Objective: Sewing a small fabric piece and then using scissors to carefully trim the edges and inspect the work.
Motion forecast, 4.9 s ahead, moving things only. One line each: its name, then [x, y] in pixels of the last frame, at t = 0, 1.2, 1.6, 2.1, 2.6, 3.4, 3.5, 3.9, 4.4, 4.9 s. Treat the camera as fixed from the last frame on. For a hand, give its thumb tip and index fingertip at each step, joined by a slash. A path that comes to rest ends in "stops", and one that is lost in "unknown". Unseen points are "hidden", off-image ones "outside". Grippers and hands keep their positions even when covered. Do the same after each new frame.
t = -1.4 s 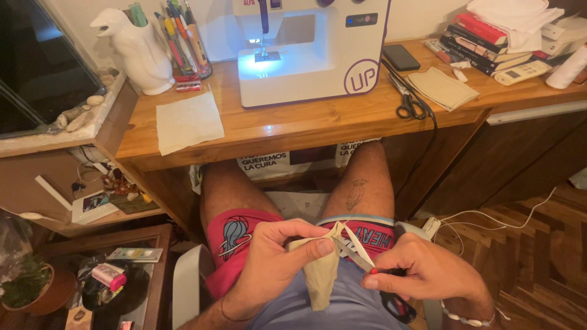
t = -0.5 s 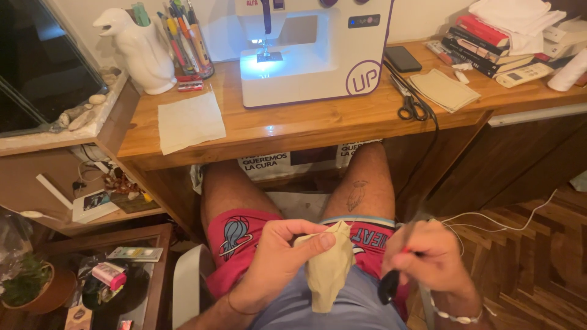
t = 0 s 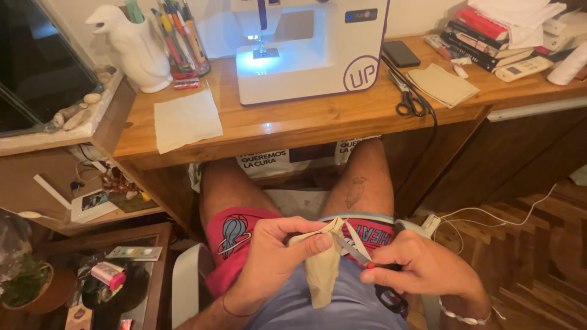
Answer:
small beige sewn fabric pouch: [322, 264] [327, 267] [329, 266] [336, 267] [341, 268] [347, 265] [346, 266] [347, 271] [337, 262] [335, 264]
black-handled scissors with red pivot: [371, 266] [397, 238] [386, 214] [374, 211] [382, 210] [388, 212] [386, 211] [381, 214] [389, 199] [386, 208]
left hand: [330, 241]/[328, 230] [339, 246]/[335, 242] [340, 246]/[337, 237] [336, 235]/[336, 227] [325, 238]/[324, 238] [345, 253]/[344, 226] [346, 249]/[344, 234] [346, 250]/[339, 232] [341, 255]/[330, 242] [341, 242]/[337, 236]
right hand: [364, 279]/[391, 286] [380, 248]/[387, 266] [362, 236]/[356, 216] [349, 229]/[354, 235] [355, 227]/[359, 236] [368, 232]/[368, 237] [367, 232]/[367, 238] [365, 233]/[363, 238] [361, 228]/[381, 230] [348, 235]/[376, 228]

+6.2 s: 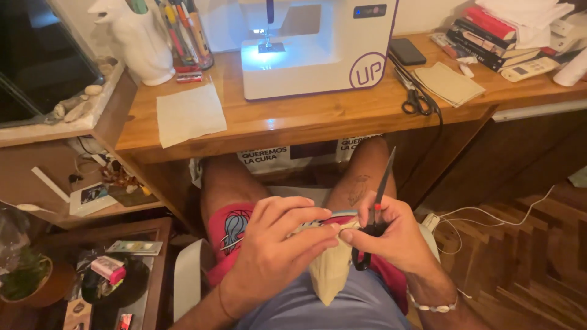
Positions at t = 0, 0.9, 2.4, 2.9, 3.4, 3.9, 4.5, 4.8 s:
small beige sewn fabric pouch: [330, 265] [334, 263] [335, 252] [322, 239] [329, 242] [328, 244] [320, 245] [316, 242]
black-handled scissors with red pivot: [377, 208] [380, 209] [378, 202] [379, 232] [358, 250] [355, 250] [355, 245] [361, 239]
left hand: [334, 234]/[331, 230] [329, 228]/[330, 220] [330, 224]/[330, 223] [318, 211]/[322, 210] [318, 218]/[325, 213] [321, 223]/[326, 220] [321, 224]/[324, 213] [315, 213]/[325, 216]
right hand: [342, 231]/[369, 227] [345, 234]/[371, 228] [372, 204]/[364, 212] [371, 242]/[370, 243] [352, 263]/[348, 264] [349, 263]/[345, 264] [349, 253]/[344, 255] [354, 247]/[350, 253]

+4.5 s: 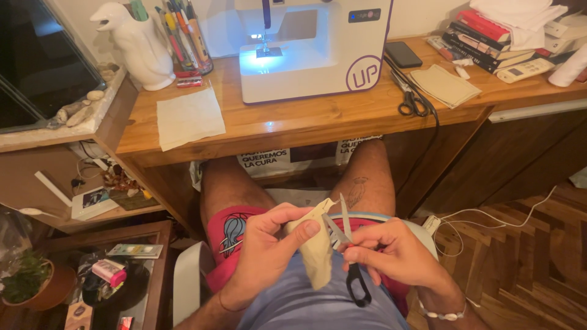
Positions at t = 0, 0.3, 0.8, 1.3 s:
small beige sewn fabric pouch: [316, 246] [312, 243] [310, 233] [314, 240]
black-handled scissors with red pivot: [350, 246] [357, 239] [366, 264] [346, 210]
left hand: [316, 224]/[319, 214] [311, 215]/[320, 217] [311, 221]/[311, 201] [314, 216]/[309, 200]
right hand: [345, 253]/[340, 256] [349, 248]/[346, 254] [361, 272]/[377, 268] [328, 221]/[338, 216]

